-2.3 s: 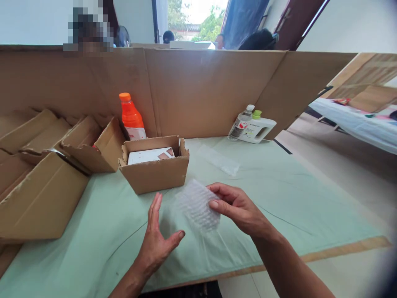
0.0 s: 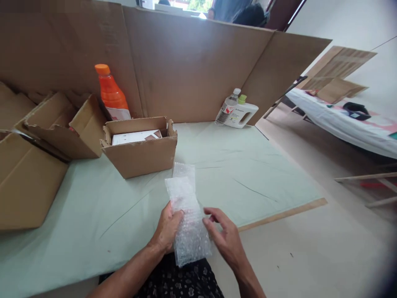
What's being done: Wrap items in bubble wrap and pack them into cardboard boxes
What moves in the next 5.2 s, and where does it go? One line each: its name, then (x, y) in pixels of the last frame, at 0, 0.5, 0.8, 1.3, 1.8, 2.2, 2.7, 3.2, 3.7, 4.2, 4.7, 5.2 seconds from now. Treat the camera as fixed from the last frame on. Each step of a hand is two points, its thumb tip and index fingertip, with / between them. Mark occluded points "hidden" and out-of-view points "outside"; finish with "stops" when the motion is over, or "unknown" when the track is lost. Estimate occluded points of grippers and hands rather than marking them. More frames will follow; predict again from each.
folded bubble wrap sheet: (189, 225) (181, 217) (179, 217) (181, 208) (181, 210) (180, 207) (179, 203) (180, 196) (184, 201) (173, 209) (172, 211) (180, 153)
thin clear bubble wrap strip: (185, 186) (182, 189) (181, 187) (182, 185) (181, 181) (181, 180) (180, 179) (181, 176) (184, 188) (174, 201) (172, 211) (181, 154)
left hand: (189, 209)/(188, 200) (172, 226)/(163, 206) (168, 224)/(164, 207) (166, 223)/(165, 211) (171, 220)/(171, 204) (167, 223)/(169, 206) (168, 232)/(180, 218) (172, 206)/(175, 195) (172, 202)/(174, 195) (173, 214)/(173, 201) (170, 224)/(170, 199) (142, 186)/(138, 159)
right hand: (199, 220)/(197, 211) (190, 202)/(193, 191) (191, 201)/(194, 188) (190, 234)/(180, 227) (195, 218)/(194, 208) (188, 233)/(182, 231) (186, 218)/(184, 222) (186, 216)/(178, 208) (189, 214)/(185, 206) (181, 213)/(179, 208) (174, 209)/(176, 207) (181, 149)/(181, 149)

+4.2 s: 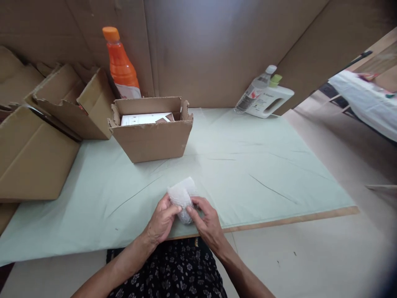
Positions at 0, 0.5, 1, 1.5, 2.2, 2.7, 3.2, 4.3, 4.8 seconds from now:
cardboard box with white package inside: (152, 130) (152, 130) (152, 130) (154, 126) (149, 126) (160, 130) (99, 156) (46, 148) (46, 148)
folded bubble wrap sheet: (183, 199) (182, 202) (197, 141) (182, 110) (180, 119) (183, 116) (183, 116) (183, 116) (64, 108)
thin clear bubble wrap strip: (184, 192) (182, 202) (197, 141) (182, 110) (180, 119) (183, 116) (183, 116) (183, 116) (64, 108)
left hand: (183, 206)/(184, 192) (179, 215)/(180, 189) (152, 174)/(149, 144) (130, 135)/(135, 123) (131, 137)/(134, 123) (140, 141)/(133, 131) (79, 190)/(70, 182) (52, 201)/(46, 188) outside
right hand: (191, 205)/(189, 199) (184, 201)/(186, 198) (201, 136)/(200, 136) (183, 102)/(186, 104) (181, 114)/(182, 118) (182, 140)/(186, 130) (133, 154)/(133, 145) (85, 129)/(80, 130) (35, 86)/(37, 90)

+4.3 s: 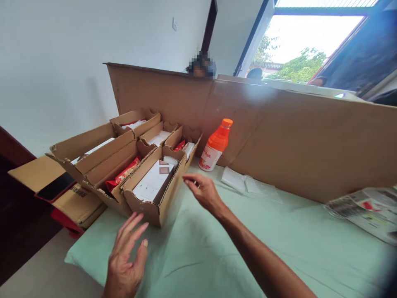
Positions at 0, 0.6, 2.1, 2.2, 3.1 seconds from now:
folded bubble wrap sheet: (171, 161) (170, 152) hidden hidden hidden
thin clear bubble wrap strip: (171, 161) (170, 152) hidden hidden hidden
crumpled white wrap: hidden hidden (221, 168) (221, 168) (245, 175)
left hand: (142, 238)/(149, 223) (147, 184)/(160, 176) (139, 160)/(143, 161) (139, 162)/(143, 162) unknown
right hand: (186, 180)/(179, 178) (173, 142)/(170, 143) (196, 126)/(196, 122) (186, 126)/(186, 123) (255, 165)/(253, 162)

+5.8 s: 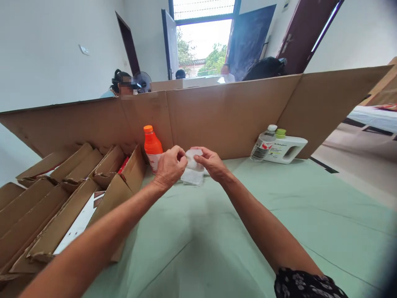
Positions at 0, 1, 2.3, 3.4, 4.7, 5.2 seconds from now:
cardboard box with white package inside: (84, 222) (84, 222) (168, 220) (186, 197) stops
long bubble wrap strip: hidden hidden hidden (238, 159) (252, 209) (233, 259)
white folded wrap piece: (194, 160) (198, 169) (198, 169) (198, 169) hidden hidden
left hand: (183, 157)/(185, 157) (104, 291)/(106, 277) (153, 251)/(145, 241) (168, 242)/(157, 231) (167, 240)/(157, 226) (160, 241)/(152, 220)
right hand: (192, 156)/(189, 149) (154, 157)/(149, 155) (199, 236)/(196, 220) (252, 165)/(253, 165) (245, 231)/(238, 222) (228, 258)/(222, 238)

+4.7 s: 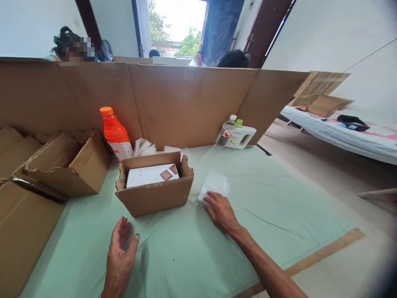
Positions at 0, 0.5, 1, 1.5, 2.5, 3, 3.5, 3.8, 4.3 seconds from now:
long bubble wrap strip: (214, 187) (197, 230) (195, 232) (193, 243) (189, 247) (192, 289) (190, 273) (183, 278) (180, 272)
left hand: (135, 229)/(124, 217) (126, 232)/(118, 212) (132, 220)/(120, 204) (144, 274)/(148, 255) (160, 268)/(163, 251) outside/(166, 297) (167, 292)/(179, 292) (135, 282)/(141, 282) (162, 272)/(173, 268)
right hand: (207, 206)/(202, 200) (191, 232)/(188, 216) (194, 193)/(191, 186) (200, 212)/(198, 208) (196, 213)/(194, 215) (195, 252)/(191, 244) (180, 215)/(178, 215) (179, 209)/(177, 197) outside

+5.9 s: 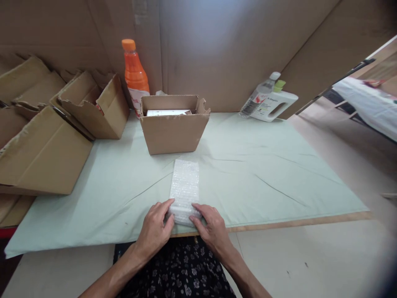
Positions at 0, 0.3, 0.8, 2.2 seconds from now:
long bubble wrap strip: (184, 192) (184, 190) (180, 196) (173, 206)
left hand: (171, 214)/(175, 200) (170, 212)/(173, 198) (168, 205)/(171, 195) (168, 212)/(166, 190)
right hand: (195, 215)/(193, 207) (191, 222)/(186, 211) (191, 217)/(187, 206) (178, 201)/(179, 201)

